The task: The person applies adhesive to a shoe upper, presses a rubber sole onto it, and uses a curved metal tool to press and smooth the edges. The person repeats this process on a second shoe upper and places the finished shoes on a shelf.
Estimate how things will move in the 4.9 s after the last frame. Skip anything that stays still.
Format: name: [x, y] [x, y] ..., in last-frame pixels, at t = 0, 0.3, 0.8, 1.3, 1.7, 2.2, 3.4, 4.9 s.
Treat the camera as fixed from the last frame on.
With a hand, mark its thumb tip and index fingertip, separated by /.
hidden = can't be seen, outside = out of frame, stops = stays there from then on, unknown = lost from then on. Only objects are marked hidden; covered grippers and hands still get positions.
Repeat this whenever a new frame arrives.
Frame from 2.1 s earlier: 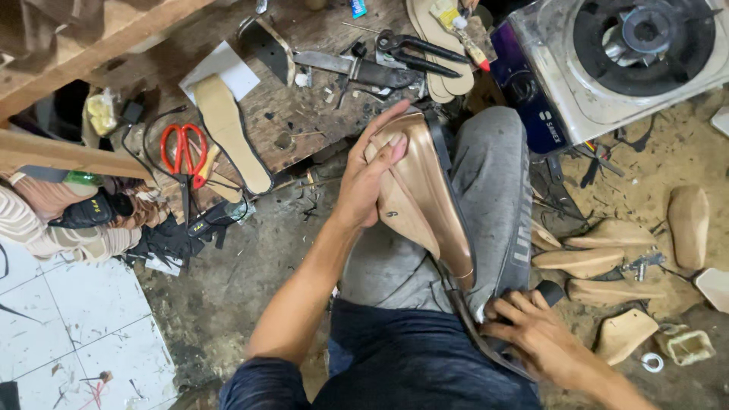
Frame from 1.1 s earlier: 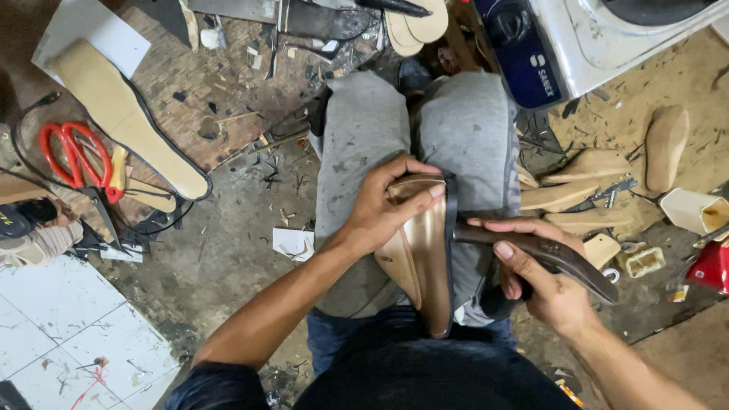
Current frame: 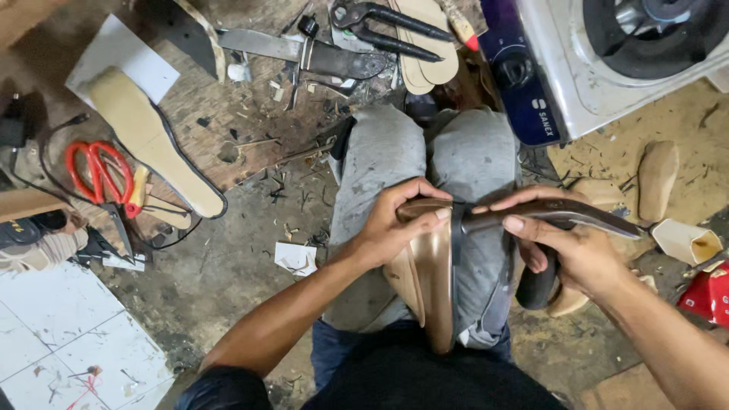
bronze shoe with black sole on a wooden last: [428, 271] [432, 292] [461, 315] [462, 253] [481, 273] [522, 86] [478, 122] hidden
curved metal cobbler's hammer with black handle: [547, 222] [542, 267] [569, 317] [511, 320] [479, 353] stops
left hand: [444, 217]/[448, 203] [443, 242]/[448, 227] [476, 296]/[470, 286] [468, 206]/[471, 205] [460, 218]/[472, 208] [429, 187]/[418, 59] [429, 223]/[397, 114] [412, 216]/[422, 190]
right hand: [516, 226]/[504, 213] [536, 277]/[518, 248] [549, 337]/[546, 305] [476, 333]/[468, 309] [470, 290]/[511, 244] [637, 20]/[617, 4] [614, 51]/[571, 11] outside

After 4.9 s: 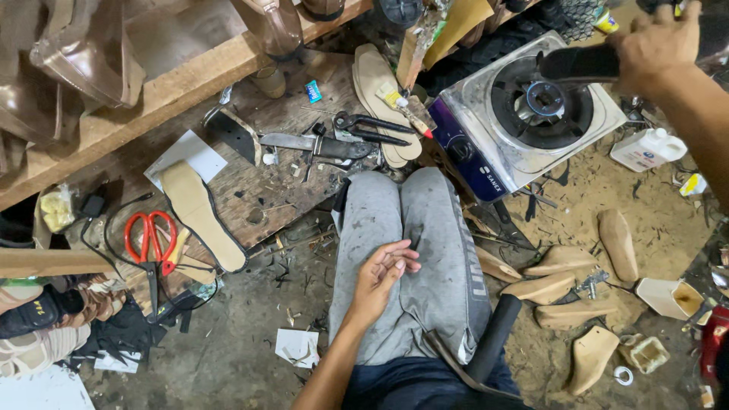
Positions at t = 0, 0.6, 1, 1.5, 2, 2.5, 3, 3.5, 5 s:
bronze shoe with black sole on a wooden last: [609, 60] [467, 182] [409, 262] [415, 306] [415, 306] [414, 294] [429, 293] [439, 284] [418, 304]
curved metal cobbler's hammer with black handle: [484, 359] [484, 359] [479, 369] [527, 376] [502, 285] [504, 277] [516, 297] [530, 331] [538, 364]
left hand: [403, 264]/[408, 243] [397, 206]/[395, 176] [387, 213]/[386, 191] [416, 261]/[421, 239] [421, 262]/[425, 253] [423, 263]/[427, 256] [420, 251]/[430, 248] [440, 288]/[447, 274] [412, 316]/[421, 304]
right hand: [623, 72]/[618, 37] [491, 240]/[498, 187] [485, 332]/[466, 309] [525, 389]/[501, 344] [479, 271]/[465, 259] [469, 273]/[459, 256] [506, 292]/[490, 270] [510, 331]/[498, 301] [524, 358]/[500, 345]

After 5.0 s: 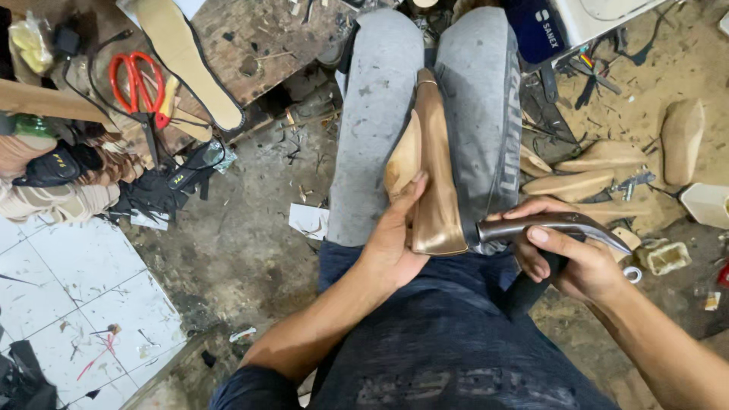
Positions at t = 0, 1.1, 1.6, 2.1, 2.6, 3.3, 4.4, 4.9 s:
bronze shoe with black sole on a wooden last: [428, 171] [432, 162] [433, 166] [437, 169] [436, 167] [433, 46] [439, 57] [436, 53]
curved metal cobbler's hammer with black handle: [552, 239] [533, 216] [526, 194] [530, 139] [531, 84] [555, 111] [593, 94] [566, 62]
left hand: [419, 182]/[432, 172] [440, 204]/[430, 189] [440, 204]/[429, 187] [445, 208]/[432, 190] [440, 198]/[427, 179] [348, 58]/[343, 29] [379, 31]/[355, 12] [390, 26]/[361, 11]
right hand: [538, 232]/[513, 218] [491, 204]/[489, 197] [490, 180]/[488, 174] [486, 128]/[488, 116] [470, 88]/[471, 78] [523, 106]/[539, 100] [537, 86]/[535, 59] [504, 74]/[495, 44]

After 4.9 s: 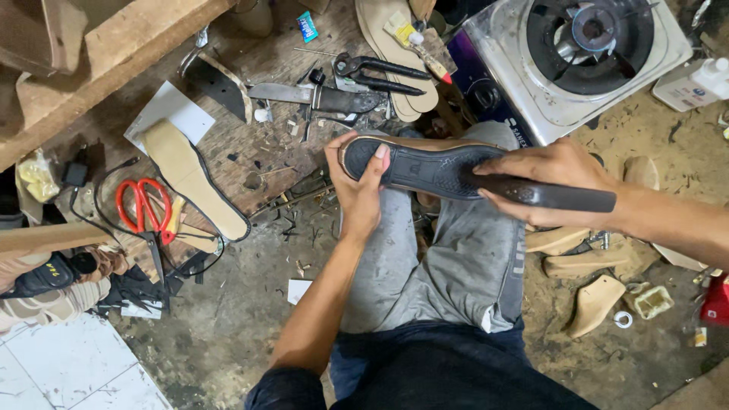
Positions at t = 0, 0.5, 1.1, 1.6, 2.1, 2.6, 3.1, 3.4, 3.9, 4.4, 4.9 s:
bronze shoe with black sole on a wooden last: [424, 166] [419, 163] [396, 160] [417, 172] [416, 171] [409, 171] [424, 172] [427, 174] [425, 168] [425, 167] [418, 163]
curved metal cobbler's hammer with black handle: [541, 192] [504, 194] [455, 178] [585, 203] [573, 189] [494, 182] [589, 219] [572, 228] [555, 208] [528, 206] [486, 209]
left hand: [381, 148]/[354, 134] [386, 151]/[358, 136] [373, 149]/[351, 133] [355, 156]/[336, 141] [360, 156]/[338, 140] [365, 157]/[344, 138] [365, 153]/[346, 137] [371, 152]/[347, 135] [372, 151]/[346, 137] stops
right hand: [489, 198]/[478, 174] [451, 196]/[446, 171] [412, 191]/[409, 169] [530, 193]/[531, 171] [512, 187]/[507, 164] [446, 190]/[432, 166] [535, 216]/[533, 194] [530, 223]/[509, 199] [499, 209]/[494, 193] [472, 201]/[467, 186] [436, 205]/[430, 182]

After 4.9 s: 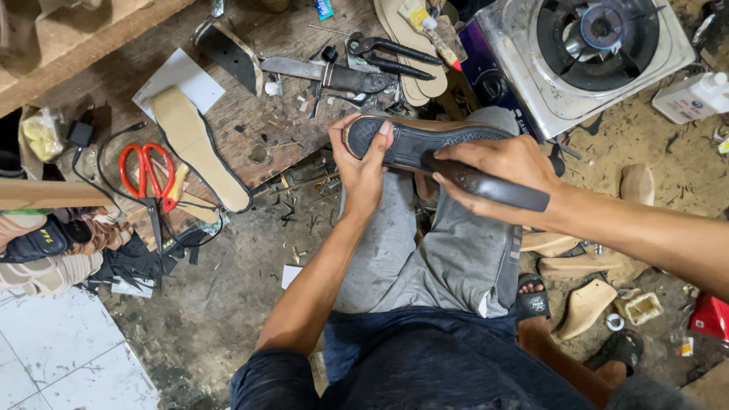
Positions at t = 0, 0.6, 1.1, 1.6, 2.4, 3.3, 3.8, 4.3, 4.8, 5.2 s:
bronze shoe with black sole on a wooden last: [424, 146] [406, 138] [433, 138] [433, 144] [446, 140] [448, 145] [442, 154] [438, 178] [473, 171] [497, 133]
curved metal cobbler's hammer with black handle: [490, 186] [476, 149] [483, 185] [534, 192] [622, 282] [511, 238] [461, 309] [469, 333] stops
left hand: [385, 129]/[358, 117] [373, 127]/[353, 118] [379, 131]/[357, 118] [371, 134]/[352, 125] [410, 167]/[373, 113] [412, 170]/[376, 116] [404, 171]/[374, 124] [458, 213]/[448, 139] [458, 213]/[458, 141] [354, 155]/[362, 128]
right hand: [441, 180]/[436, 158] [430, 163]/[427, 141] [469, 201]/[468, 198] [522, 199]/[511, 208] [635, 324]/[589, 239] [465, 229]/[448, 199] [470, 285]/[482, 286] [438, 230]/[461, 147] [446, 197]/[501, 126] [599, 150]/[573, 114]

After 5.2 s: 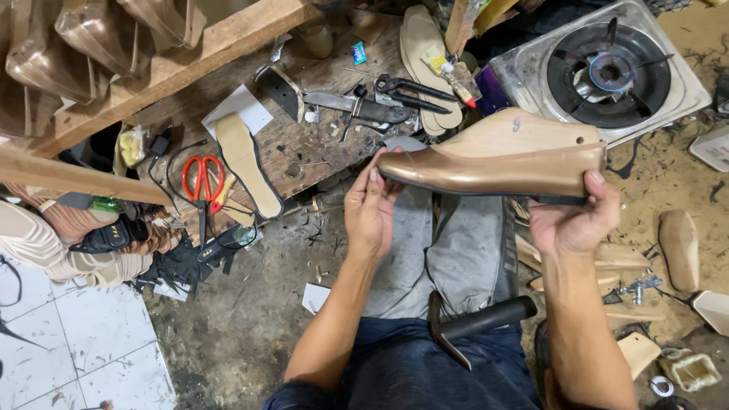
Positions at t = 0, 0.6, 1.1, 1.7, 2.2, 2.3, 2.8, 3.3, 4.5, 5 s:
bronze shoe with black sole on a wooden last: [501, 159] [478, 178] [418, 218] [403, 216] [410, 212] [401, 212] [406, 227] [423, 255] [424, 248] [435, 179]
curved metal cobbler's hammer with black handle: [465, 326] [465, 326] [465, 326] [465, 326] [465, 326] [465, 326] [475, 326] [507, 219] [508, 166] [523, 197]
left hand: [374, 174]/[383, 153] [361, 161]/[379, 134] [367, 147]/[382, 137] [333, 117]/[366, 130] [359, 123]/[380, 123] [352, 113]/[372, 120] [412, 145]/[428, 150] [436, 160]/[457, 189] [427, 145]/[464, 161] [430, 101]/[483, 108]
right hand: [597, 176]/[574, 145] [542, 215]/[536, 168] [442, 277]/[446, 225] [425, 271]/[424, 240] [422, 272]/[433, 238] [426, 290]/[442, 231] [479, 338]/[456, 317] [495, 219]/[491, 205] [487, 167]/[475, 159] [528, 202]/[517, 176]

